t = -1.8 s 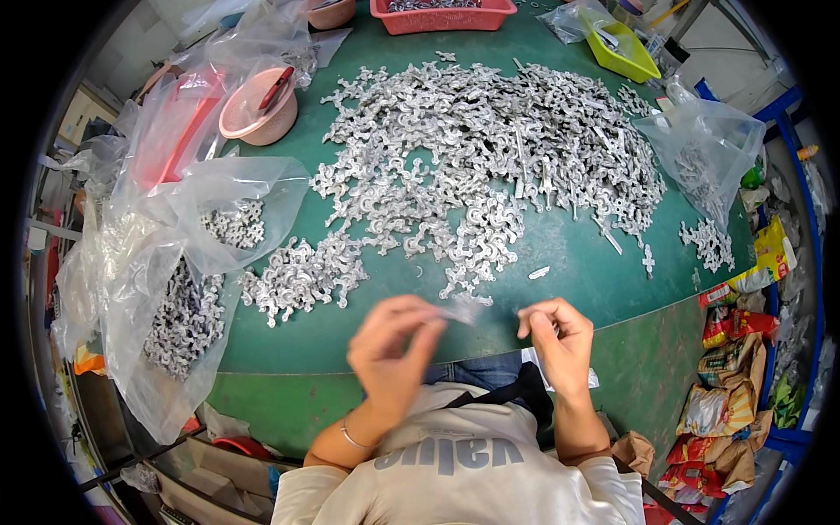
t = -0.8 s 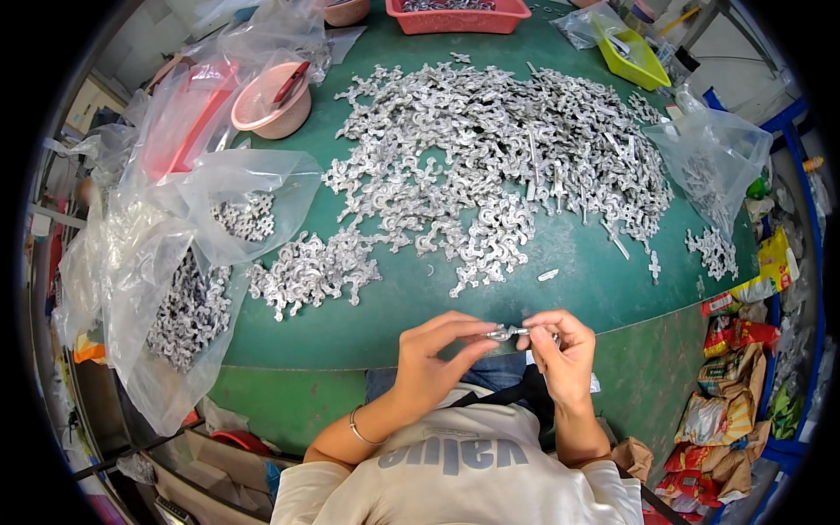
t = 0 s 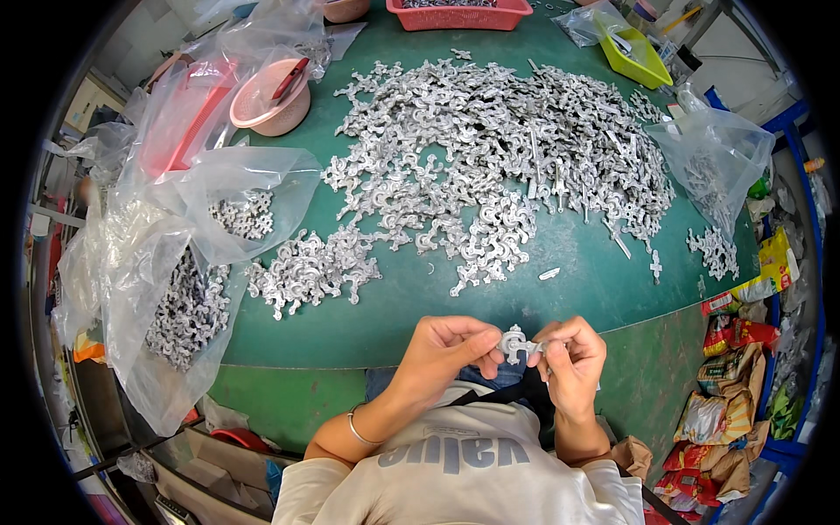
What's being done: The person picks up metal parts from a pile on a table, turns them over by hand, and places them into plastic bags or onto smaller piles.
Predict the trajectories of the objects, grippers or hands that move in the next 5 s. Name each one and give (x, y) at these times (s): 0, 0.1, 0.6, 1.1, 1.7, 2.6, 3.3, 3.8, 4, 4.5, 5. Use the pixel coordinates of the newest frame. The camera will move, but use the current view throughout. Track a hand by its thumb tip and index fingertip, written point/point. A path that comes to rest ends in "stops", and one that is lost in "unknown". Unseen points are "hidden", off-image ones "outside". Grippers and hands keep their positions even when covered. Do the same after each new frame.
silver cross-shaped metal part: (517, 345) (520, 347) (350, 272) (318, 205) hidden hidden hidden hidden hidden hidden hidden
silver cross-shaped metal part: hidden hidden hidden (528, 270) (526, 277) (521, 279) (504, 307) (499, 345) (502, 350) (504, 355) (507, 355)
small metal hand tool: (561, 323) (561, 321) (562, 311) hidden hidden hidden hidden (553, 368) (559, 370) (558, 363) hidden
small heap of metal crosses: (312, 269) (312, 269) (312, 269) (312, 269) (293, 277) (318, 282) (300, 289) stops
left hand: (491, 334)/(499, 341) (494, 336)/(502, 343) (338, 285)/(339, 275) (417, 310)/(414, 290) (355, 220)/(332, 201) (331, 258)/(331, 239) (392, 309)/(395, 281) (474, 358)/(483, 328) (479, 363)/(487, 330) (479, 349)/(481, 357) (484, 333)/(487, 357)
right hand: (549, 340)/(547, 344) (553, 343)/(549, 346) (542, 298)/(543, 281) (545, 269)/(548, 265) (544, 284)/(538, 281) (537, 287)/(532, 285) (525, 323)/(522, 315) (516, 358)/(524, 344) (519, 360)/(530, 342) (528, 356)/(527, 350) (537, 361)/(530, 355)

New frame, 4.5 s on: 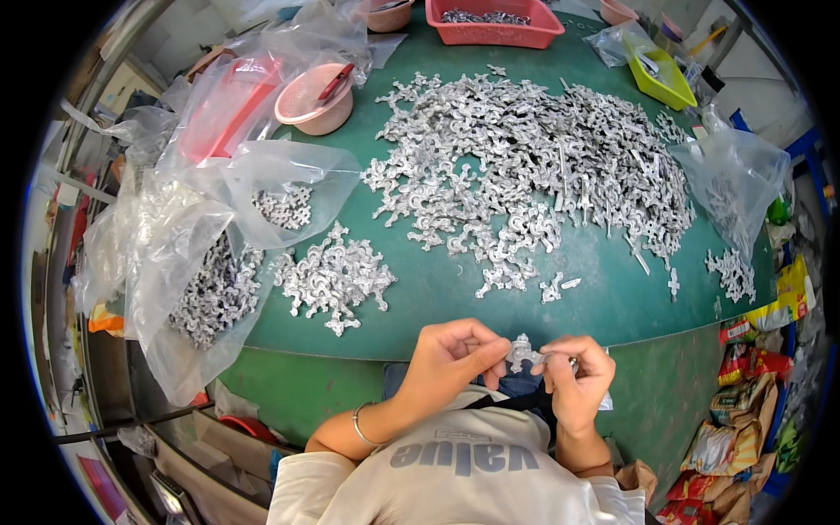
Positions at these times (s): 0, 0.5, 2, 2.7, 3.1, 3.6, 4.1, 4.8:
silver cross-shaped metal part: (522, 353) (525, 352) (540, 349) (531, 335) (500, 309) (499, 307) (506, 310) (512, 328)
small metal hand tool: (574, 365) hidden (590, 382) (580, 361) (577, 341) hidden hidden (551, 347)
left hand: (499, 345)/(500, 354) (506, 328)/(507, 353) (519, 351)/(534, 328) (514, 342)/(518, 321) (475, 327)/(476, 311) (479, 329)/(479, 310) (481, 328)/(482, 303) (503, 336)/(509, 311)
right hand: (546, 355)/(545, 350) (553, 361)/(547, 355) (560, 360)/(568, 355) (555, 349)/(552, 333) (557, 321)/(555, 310) (517, 318)/(522, 303) (520, 322)/(525, 308) (527, 334)/(519, 340)

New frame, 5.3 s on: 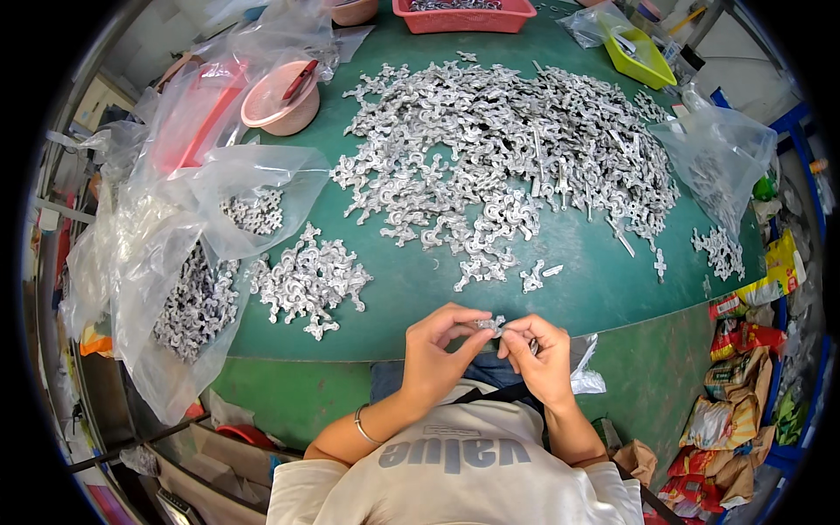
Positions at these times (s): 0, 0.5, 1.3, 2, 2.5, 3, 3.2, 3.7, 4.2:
silver cross-shaped metal part: (491, 324) (520, 337) (514, 341) (518, 347) (669, 267) hidden hidden hidden hidden
short flat metal strip: (553, 270) (553, 270) (553, 270) (553, 270) (553, 270) (553, 270) (550, 271) (628, 243) hidden
left hand: (488, 335)/(487, 315) (504, 345)/(512, 331) (500, 341)/(506, 333) (503, 343)/(514, 350) (505, 335)/(514, 310) (497, 336)/(507, 314) stops
right hand: (506, 334)/(502, 335) (532, 329)/(516, 338) (533, 328)/(526, 342) (538, 338)/(528, 361) (684, 277)/(662, 287) (621, 275)/(625, 265) (553, 285)/(555, 270) (625, 251)/(628, 245) (538, 247)/(542, 238)

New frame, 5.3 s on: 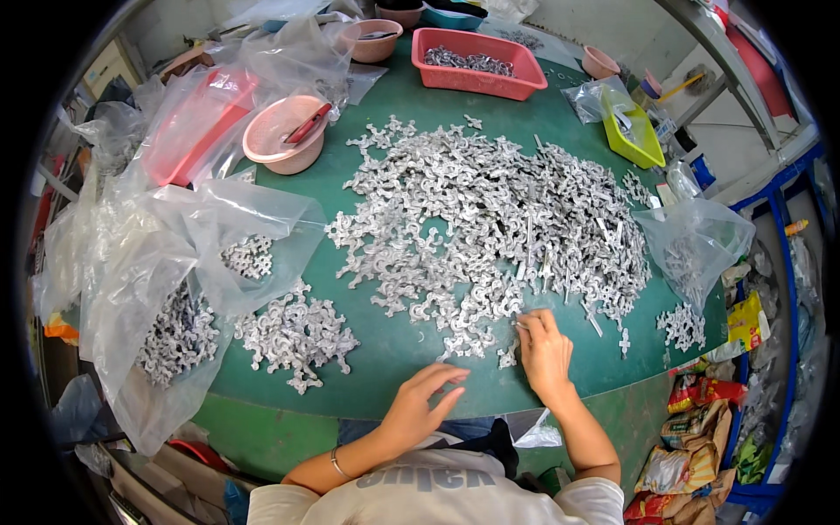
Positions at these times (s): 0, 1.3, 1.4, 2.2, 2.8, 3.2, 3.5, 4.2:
silver cross-shaped metal part: (508, 354) (508, 354) (508, 354) (515, 402) (518, 419) (520, 425) stops
small metal hand tool: hidden hidden hidden (555, 417) (560, 430) (561, 435) (561, 438) (557, 446)
left hand: (460, 392)/(466, 373) (444, 387)/(451, 369) (455, 393)/(461, 374) (494, 412)/(504, 393) (496, 428)/(507, 410) stops
right hand: (523, 329)/(523, 322) (532, 348)/(526, 329) (524, 361)/(521, 345) (530, 405)/(537, 392) (530, 423)/(539, 408) (532, 430)/(541, 414) (531, 432)/(540, 419) (525, 441)/(538, 430)

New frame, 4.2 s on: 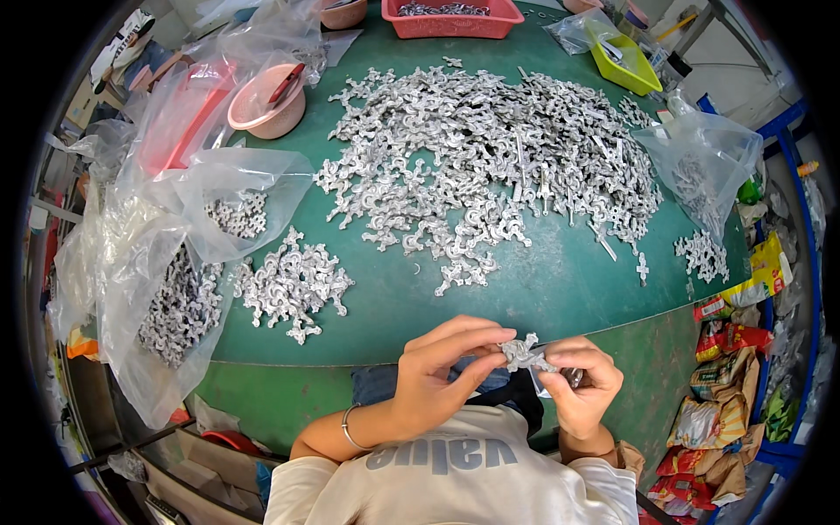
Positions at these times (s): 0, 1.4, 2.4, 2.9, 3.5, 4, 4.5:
silver cross-shaped metal part: (524, 353) (497, 342) hidden hidden hidden hidden hidden
silver cross-shaped metal part: hidden hidden hidden (627, 117) (603, 162) (645, 266) (655, 273)
small metal hand tool: (572, 375) (564, 351) hidden hidden hidden (691, 260) (695, 284)
left hand: (495, 357)/(509, 332) (463, 329)/(469, 334) (346, 332)/(347, 319) (350, 319)/(351, 309) (411, 288)/(408, 257) (615, 263)/(627, 243) (625, 278)/(641, 252)
right hand: (536, 372)/(548, 356) (539, 340)/(538, 331) (654, 122)/(654, 115) (626, 127)/(633, 122) (617, 155)/(607, 150) (662, 273)/(650, 246) (659, 294)/(663, 264)

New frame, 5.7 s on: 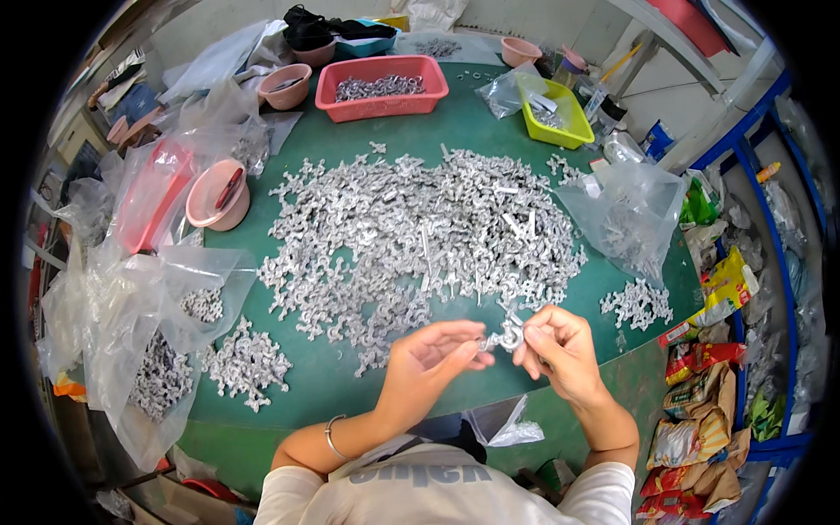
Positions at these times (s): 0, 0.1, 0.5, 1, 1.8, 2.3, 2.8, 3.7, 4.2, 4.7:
silver cross-shaped metal part: (504, 337) (519, 291) (569, 177) hidden hidden hidden hidden hidden hidden hidden
silver cross-shaped metal part: hidden hidden hidden (559, 170) (502, 259) (500, 324) (504, 347) (513, 352) (504, 355) (473, 369)
small metal hand tool: hidden hidden hidden hidden (555, 274) (561, 335) (557, 350) (530, 352) (517, 353) (490, 353)
left hand: (472, 348)/(480, 332) (464, 341)/(470, 320) (433, 331)/(436, 310) (411, 323)/(415, 308) (444, 317)/(443, 269) (468, 340)/(472, 313) (469, 356)/(476, 341) (469, 356)/(483, 358) (468, 377)/(470, 366) (390, 325)/(380, 304)
right hand: (534, 323)/(526, 327) (543, 271)/(539, 276) (572, 178)/(579, 180) (566, 168)/(574, 163) (514, 274)/(518, 245) (515, 341)/(515, 306) (521, 349)/(519, 341) (544, 334)/(528, 359) (522, 316)/(510, 338) (482, 324)/(475, 327)

